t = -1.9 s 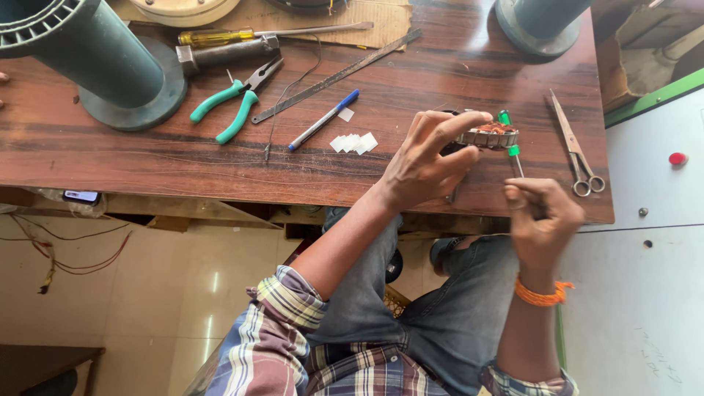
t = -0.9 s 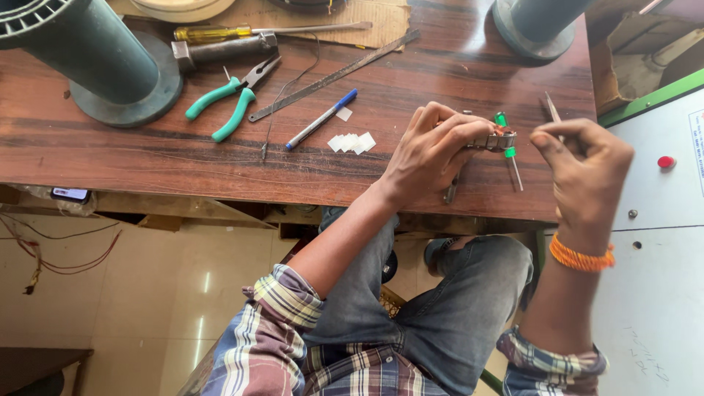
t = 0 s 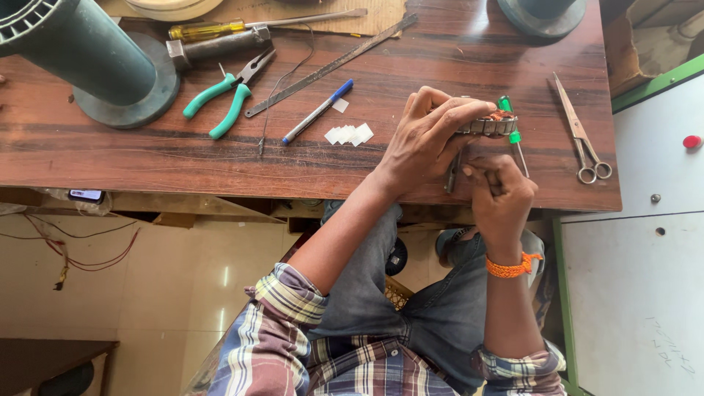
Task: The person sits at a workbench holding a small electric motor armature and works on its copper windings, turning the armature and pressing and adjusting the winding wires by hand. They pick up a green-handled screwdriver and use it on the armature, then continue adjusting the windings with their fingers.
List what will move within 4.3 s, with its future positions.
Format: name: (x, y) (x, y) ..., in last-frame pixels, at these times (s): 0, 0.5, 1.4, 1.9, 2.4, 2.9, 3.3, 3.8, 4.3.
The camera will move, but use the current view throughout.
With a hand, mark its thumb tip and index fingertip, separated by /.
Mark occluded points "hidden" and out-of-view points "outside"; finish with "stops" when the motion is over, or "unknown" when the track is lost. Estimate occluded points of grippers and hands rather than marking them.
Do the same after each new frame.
motor armature with copper windings: (481, 123) (472, 116) (469, 109) (481, 116) stops
left hand: (474, 139)/(487, 102) (461, 140)/(490, 111) (460, 124)/(450, 122) (479, 127)/(479, 112) (480, 128)/(479, 108) (477, 127)/(478, 106) (474, 130)/(481, 95) (470, 141)/(494, 118) (463, 136)/(455, 135)
right hand: (472, 166)/(474, 164) (463, 168)/(460, 165) (484, 70)/(484, 68) (538, 111)/(539, 107) (497, 136)/(497, 130) (488, 139)/(490, 134) (496, 135)/(502, 128) (477, 152)/(474, 151) (495, 162)/(497, 154)

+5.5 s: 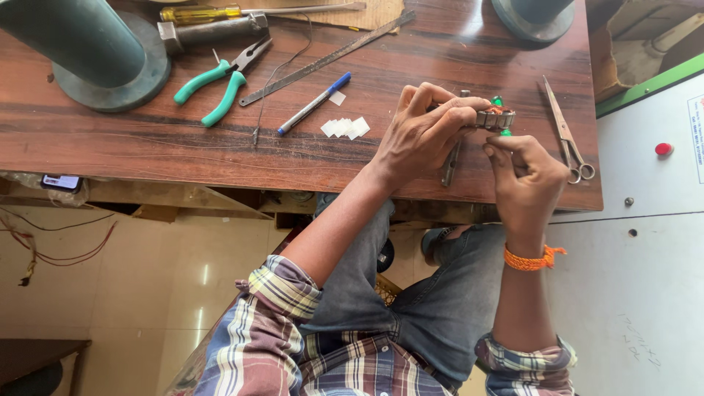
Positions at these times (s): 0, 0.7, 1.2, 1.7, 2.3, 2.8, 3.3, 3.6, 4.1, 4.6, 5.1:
motor armature with copper windings: (480, 117) (471, 115) (472, 118) (472, 119) (476, 120) (472, 121) (465, 113) (460, 114) (459, 112) (466, 109) (466, 107)
left hand: (470, 128)/(475, 118) (464, 156)/(480, 139) (456, 134)/(446, 135) (465, 138)/(459, 133) (471, 136)/(479, 106) (461, 134)/(480, 105) (432, 136)/(469, 96) (428, 132)/(464, 99) (432, 150)/(466, 135) (438, 138)/(444, 127) (454, 123)/(446, 119)
right hand: (493, 145)/(497, 140) (470, 164)/(469, 162) (490, 131)/(496, 126) (493, 86)/(494, 84) (498, 142)/(506, 137) (464, 144)/(467, 139) (443, 139)/(446, 136) (435, 147)/(439, 143) (442, 152)/(444, 153) (444, 146)/(453, 139) (497, 115)/(502, 115)

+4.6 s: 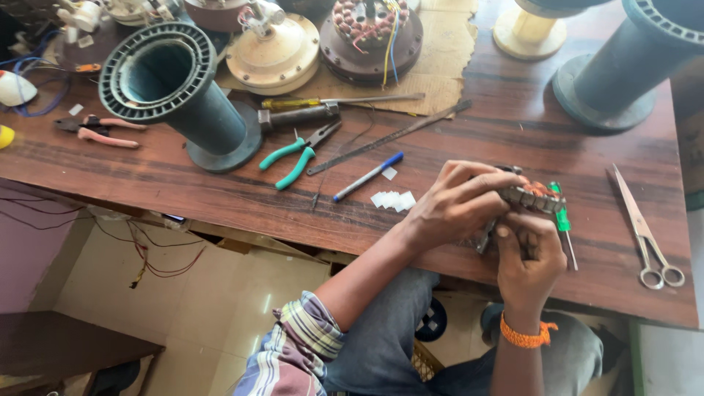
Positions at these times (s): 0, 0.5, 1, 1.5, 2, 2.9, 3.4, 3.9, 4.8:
motor armature with copper windings: (524, 192) (522, 192) (534, 193) (539, 199) (539, 199) (524, 192) (536, 196) (535, 196) (525, 194)
left hand: (494, 217)/(498, 208) (510, 205)/(500, 202) (521, 209)/(518, 197) (533, 215)/(549, 187) (531, 216)/(550, 189) (509, 204)/(499, 200) (523, 215)/(513, 206) (517, 213)/(528, 200) (505, 211)/(501, 202)
right hand: (502, 224)/(512, 218) (557, 202)/(563, 203) (559, 162)/(563, 158) (615, 222)/(616, 215) (528, 234)/(528, 229) (554, 191)/(558, 191) (581, 186)/(586, 185) (543, 224)/(540, 221) (546, 180)/(552, 182)

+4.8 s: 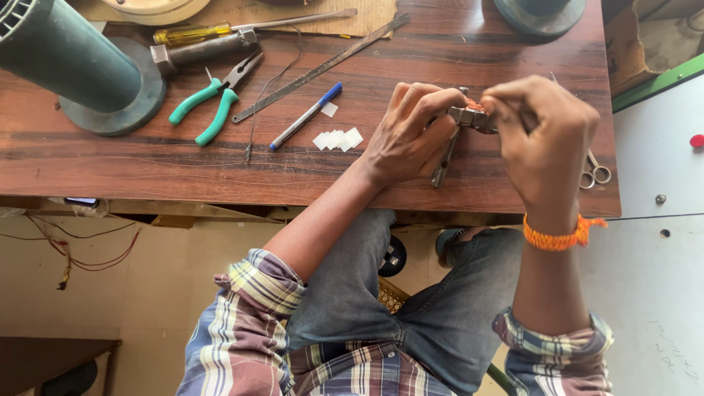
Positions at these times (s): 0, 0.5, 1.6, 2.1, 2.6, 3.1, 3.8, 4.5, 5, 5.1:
motor armature with copper windings: (469, 117) (479, 118) (475, 116) (470, 115) (480, 118) (480, 117) (468, 117) (482, 119) stops
left hand: (451, 137)/(446, 128) (469, 139)/(459, 128) (458, 137)/(450, 133) (454, 132)/(449, 127) (471, 134)/(461, 127) (467, 141)/(481, 137) (460, 137)/(450, 133) (475, 134)/(477, 123) (471, 141)/(486, 143) (468, 144)/(473, 142)
right hand: (489, 96)/(495, 98) (507, 92)/(512, 90) (479, 159)/(486, 157) (477, 82)/(481, 81) (520, 131)/(529, 125) (475, 149)/(477, 151) (483, 93)/(487, 94) (508, 141)/(518, 134) (475, 152)/(483, 164) (475, 159)/(480, 162)

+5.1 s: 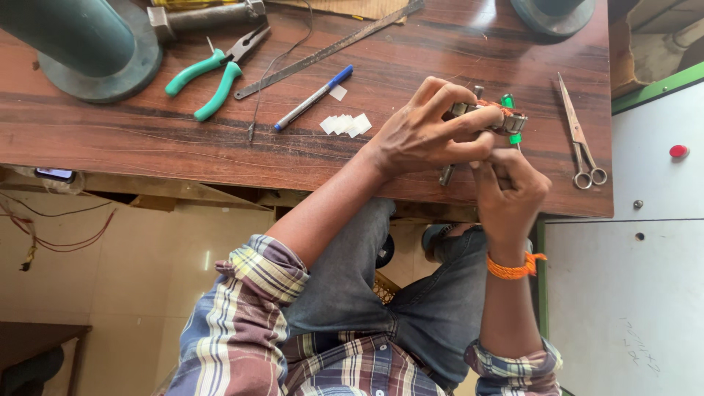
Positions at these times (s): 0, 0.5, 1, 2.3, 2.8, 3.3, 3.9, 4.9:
motor armature with copper windings: (488, 117) (481, 115) (491, 116) (483, 113) (492, 114) (493, 115) (472, 119) (453, 110)
left hand: (474, 140)/(481, 138) (472, 128)/(461, 129) (479, 130)/(487, 120) (474, 132)/(462, 131) (472, 134)/(465, 127) (485, 135)/(490, 114) (447, 136)/(475, 111) (429, 107)/(456, 93)
right hand: (479, 155)/(484, 159) (503, 102)/(509, 104) (530, 109)/(538, 107) (509, 122)/(517, 120) (516, 81)/(515, 78) (505, 136)/(514, 135) (447, 151)/(449, 148) (396, 164)/(400, 159)

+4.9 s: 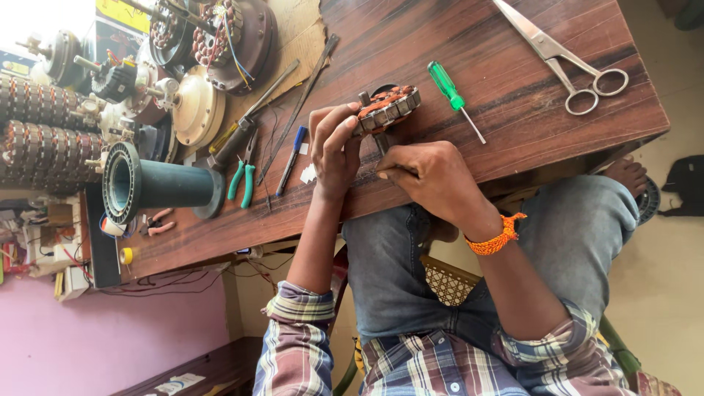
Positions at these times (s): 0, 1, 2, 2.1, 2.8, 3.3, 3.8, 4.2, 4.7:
motor armature with copper windings: (385, 111) (403, 121) (400, 110) (402, 110) (412, 103) (416, 103) (419, 101) (419, 97) (414, 95)
left hand: (374, 116)/(357, 107) (395, 154)/(394, 128) (408, 154)/(397, 144) (407, 146)/(392, 142) (417, 124)/(397, 131) (431, 120)/(402, 97) (434, 125)/(420, 106) (429, 125)/(410, 130) (419, 114)/(405, 115)
right hand: (383, 173)/(385, 167) (417, 196)/(408, 188) (454, 175)/(449, 171) (463, 161)/(457, 161) (423, 56)/(426, 49) (491, 51)/(493, 43) (470, 138)/(465, 136) (476, 130)/(478, 121) (421, 60)/(418, 56)

